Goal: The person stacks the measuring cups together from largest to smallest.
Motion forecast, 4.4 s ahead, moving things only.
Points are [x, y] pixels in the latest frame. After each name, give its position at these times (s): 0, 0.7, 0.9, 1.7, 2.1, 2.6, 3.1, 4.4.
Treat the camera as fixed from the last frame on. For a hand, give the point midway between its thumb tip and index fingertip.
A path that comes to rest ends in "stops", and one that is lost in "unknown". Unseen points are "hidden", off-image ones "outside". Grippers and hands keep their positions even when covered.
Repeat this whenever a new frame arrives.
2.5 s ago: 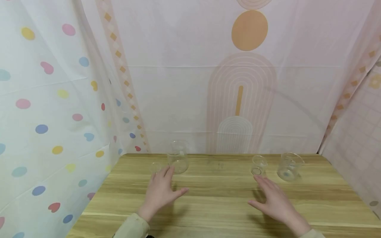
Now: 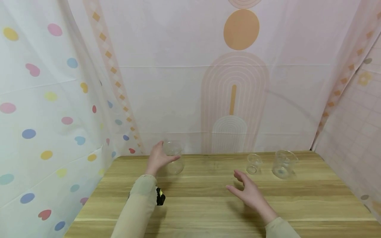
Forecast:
largest clear glass measuring cup: [173, 158] [176, 161] [180, 162] [202, 173] [208, 179] [213, 182] [215, 183] [221, 185]
left hand: [162, 148] [167, 150] [171, 151] [191, 161] [197, 166] [203, 169] [206, 170] [206, 173]
right hand: [222, 177] [217, 175] [216, 174] [212, 174] [209, 175] [207, 176] [208, 176] [216, 179]

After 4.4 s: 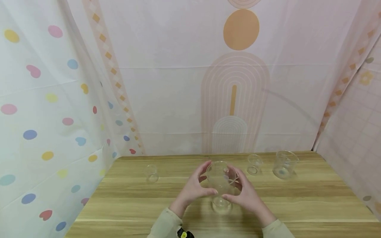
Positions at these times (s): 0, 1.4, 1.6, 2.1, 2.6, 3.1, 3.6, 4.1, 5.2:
left hand: [206, 173] [212, 179] [212, 181] [213, 183] stops
right hand: [216, 179] [217, 183] [217, 184] [218, 186] [218, 187] [219, 186] [225, 186] [231, 186] [250, 183]

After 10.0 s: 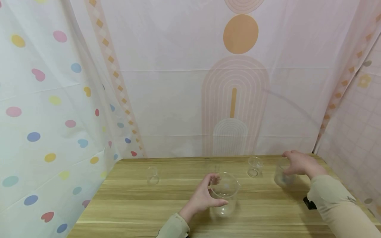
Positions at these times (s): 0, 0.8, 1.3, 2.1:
second-largest clear glass measuring cup: [286, 171] [279, 176] [273, 174] [261, 166]
right hand: [273, 163] [270, 167] [264, 165] [255, 159]

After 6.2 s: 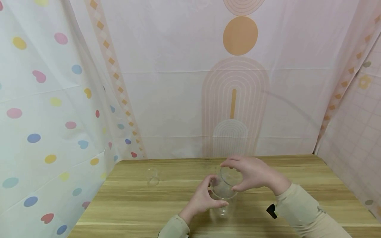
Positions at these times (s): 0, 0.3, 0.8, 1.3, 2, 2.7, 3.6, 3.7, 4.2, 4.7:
second-largest clear glass measuring cup: [227, 182] [226, 184] [225, 187] [225, 189] stops
right hand: [218, 176] [217, 178] [215, 180] [214, 183] [213, 184] [211, 186] stops

